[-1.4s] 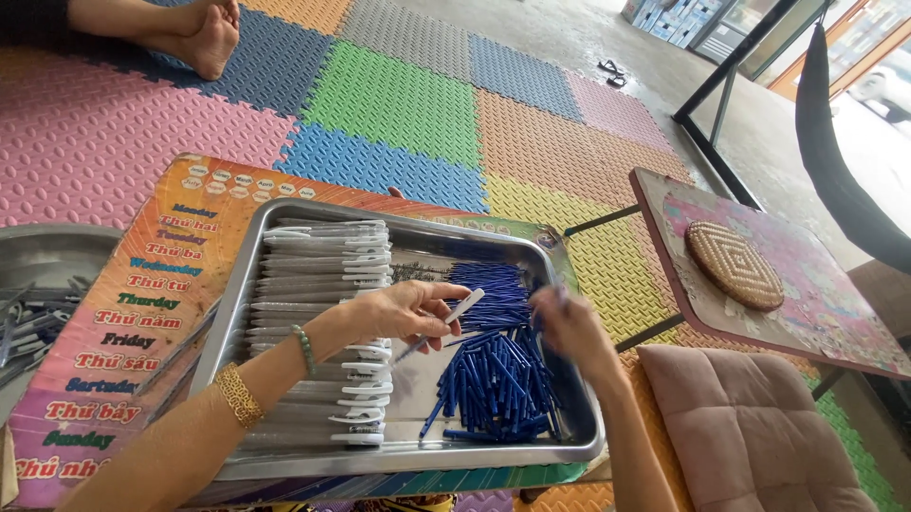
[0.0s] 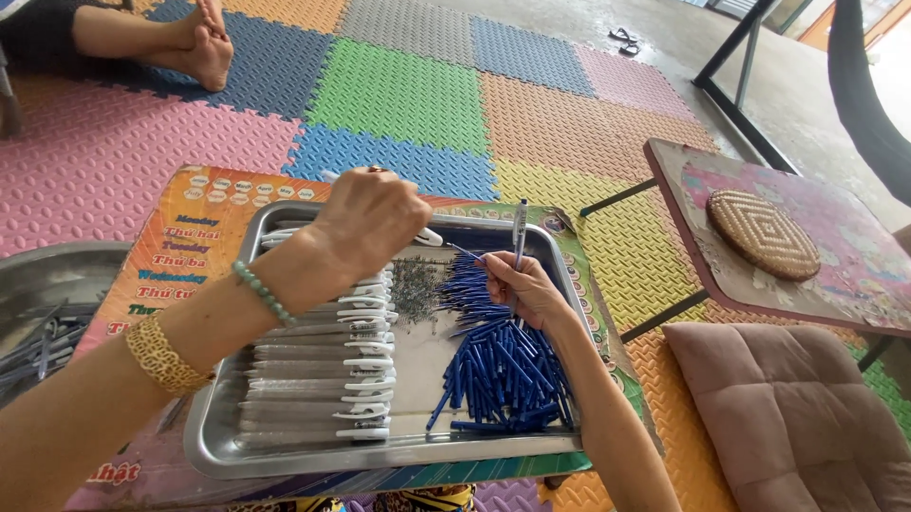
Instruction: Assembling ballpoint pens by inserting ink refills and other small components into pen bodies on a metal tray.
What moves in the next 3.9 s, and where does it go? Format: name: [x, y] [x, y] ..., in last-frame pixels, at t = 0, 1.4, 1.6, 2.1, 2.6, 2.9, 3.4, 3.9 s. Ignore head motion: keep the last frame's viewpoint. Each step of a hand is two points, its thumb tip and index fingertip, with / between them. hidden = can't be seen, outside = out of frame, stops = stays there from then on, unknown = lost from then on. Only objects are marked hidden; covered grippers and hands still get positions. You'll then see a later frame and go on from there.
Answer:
clear pen with blue push button: [518, 253] [500, 253] [500, 252] [489, 266] [509, 279] stops
clear pen body with white clip: [384, 209] [320, 285] [318, 275] [307, 296] stops
clear pen body with white clip: [177, 410] [177, 410] [177, 410] [177, 410] [177, 410] [177, 410] [188, 358] [194, 326]
thin blue ink refill: [480, 259] [463, 268] [461, 268] [456, 287] hidden hidden hidden hidden
left hand: [391, 213]/[400, 217] [292, 293]/[290, 279] [303, 289]/[305, 277] [430, 293]/[426, 286] [414, 277]/[417, 271] [242, 245]/[257, 221] [219, 331]/[216, 302] [208, 329]/[208, 327]
right hand: [491, 258]/[483, 262] [477, 268]/[467, 276] [477, 268]/[473, 279] [470, 283]/[468, 294] [502, 291]/[506, 289] [506, 286]/[502, 280] [506, 288]/[510, 284] [508, 291]/[512, 285]

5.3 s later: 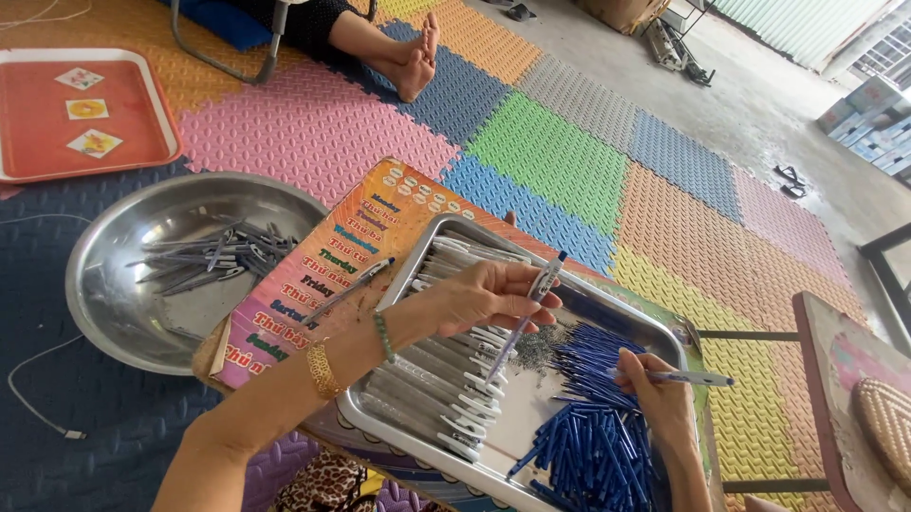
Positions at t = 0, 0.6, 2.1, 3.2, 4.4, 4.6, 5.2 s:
clear pen with blue push button: [672, 377] [643, 352] [633, 351] [628, 358] [657, 338] [657, 350] [667, 351]
clear pen body with white clip: [524, 319] [529, 338] [530, 343] [529, 347] [546, 343] [548, 345] [560, 350]
left hand: [533, 309]/[555, 283] [538, 335]/[552, 306] [541, 347]/[549, 321] [539, 351]/[546, 325] [556, 362]/[575, 352] [558, 361]/[579, 355] [566, 363]/[591, 352]
right hand: [624, 356]/[618, 366] [572, 329]/[582, 321] [562, 332]/[568, 329] [555, 339]/[564, 337] [612, 341]/[597, 358] [610, 352]/[594, 352] [644, 352]/[621, 403]

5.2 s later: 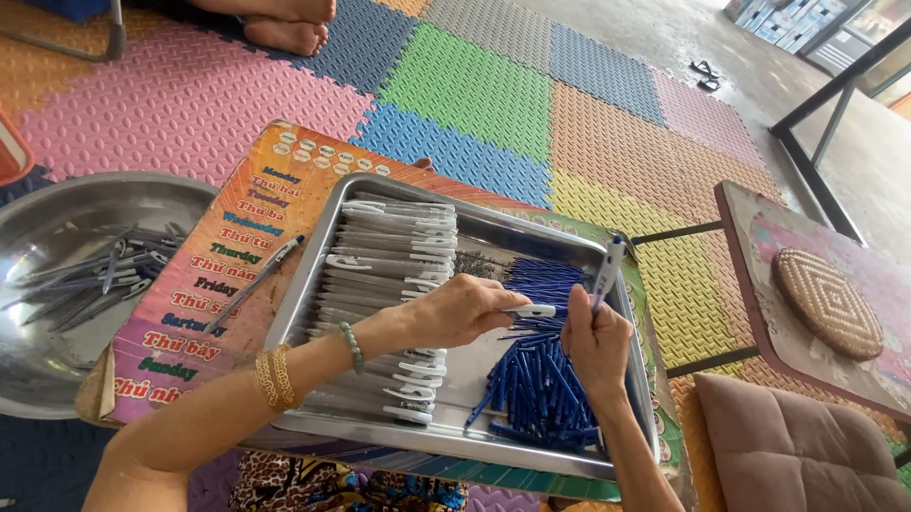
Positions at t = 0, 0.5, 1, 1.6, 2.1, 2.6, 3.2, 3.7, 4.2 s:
clear pen with blue push button: [601, 284] [591, 296] [605, 288] [612, 315] [606, 261] [593, 268] [612, 270] [607, 279] [596, 283]
clear pen body with white clip: [491, 311] [478, 308] [476, 307] [444, 289] [440, 240] [470, 217] [401, 243] hidden hidden
left hand: [507, 318]/[530, 301] [498, 314]/[520, 301] [492, 305]/[515, 294] [464, 298]/[485, 289] [463, 241]/[469, 239] [471, 234]/[469, 232] [408, 250]/[424, 247] [385, 235]/[402, 215] [269, 285]/[286, 260]
right hand: [579, 291]/[567, 344] [568, 305]/[548, 311] [594, 299]/[581, 340] [590, 333]/[577, 322] [584, 274]/[572, 277] [574, 282]/[568, 282] [594, 281]/[584, 284] [591, 292]/[587, 298] [586, 299]/[584, 294]

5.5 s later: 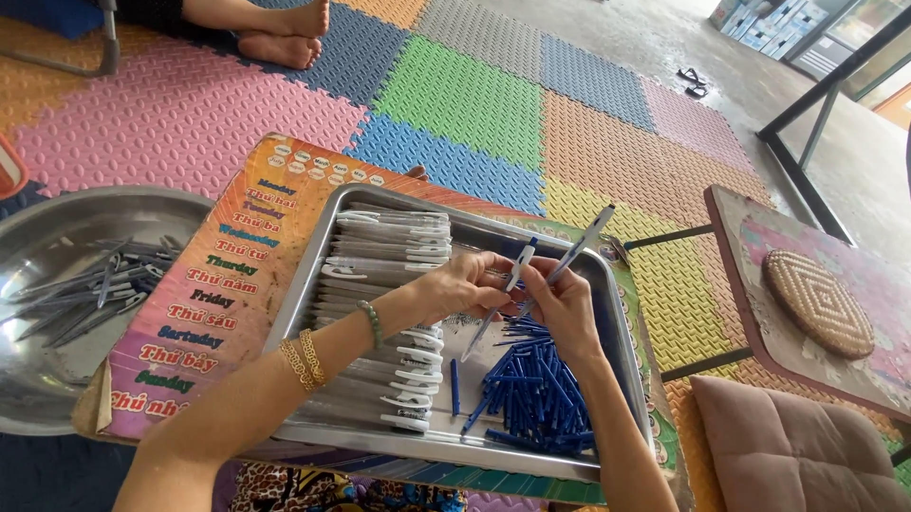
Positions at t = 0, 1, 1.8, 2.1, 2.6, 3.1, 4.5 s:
clear pen with blue push button: [572, 252] [581, 284] [573, 281] [571, 281] [571, 277] [569, 279] [594, 270]
clear pen body with white clip: [500, 299] [486, 296] [482, 302] stops
left hand: [506, 301]/[519, 269] [493, 296]/[508, 270] [490, 300]/[507, 278] [491, 301]/[507, 278] [489, 299]/[505, 277] [491, 300]/[504, 279] [491, 301]/[510, 288]
right hand: [531, 270]/[524, 266] [521, 282]/[527, 275] [514, 282]/[519, 274] [518, 280]/[523, 274] [518, 278]/[522, 272] [514, 280]/[519, 273] [562, 263]/[547, 258]

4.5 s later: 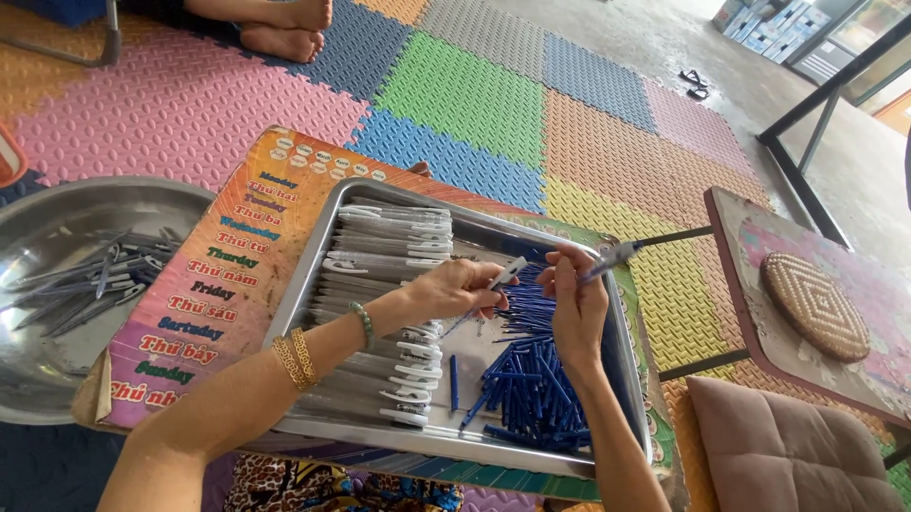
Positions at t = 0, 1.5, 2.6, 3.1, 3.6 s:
clear pen with blue push button: [598, 267] [635, 260] [606, 262] [562, 281] [584, 265]
clear pen body with white clip: [483, 296] [486, 361] [474, 328] [464, 323] [458, 311]
left hand: [493, 297]/[512, 284] [510, 352]/[540, 314] [513, 322]/[533, 301] [508, 307]/[527, 288] [501, 295]/[515, 277]
right hand: [566, 260]/[551, 254] [630, 260]/[621, 261] [596, 268]/[590, 271] [555, 300]/[556, 297] [570, 282]/[571, 281]

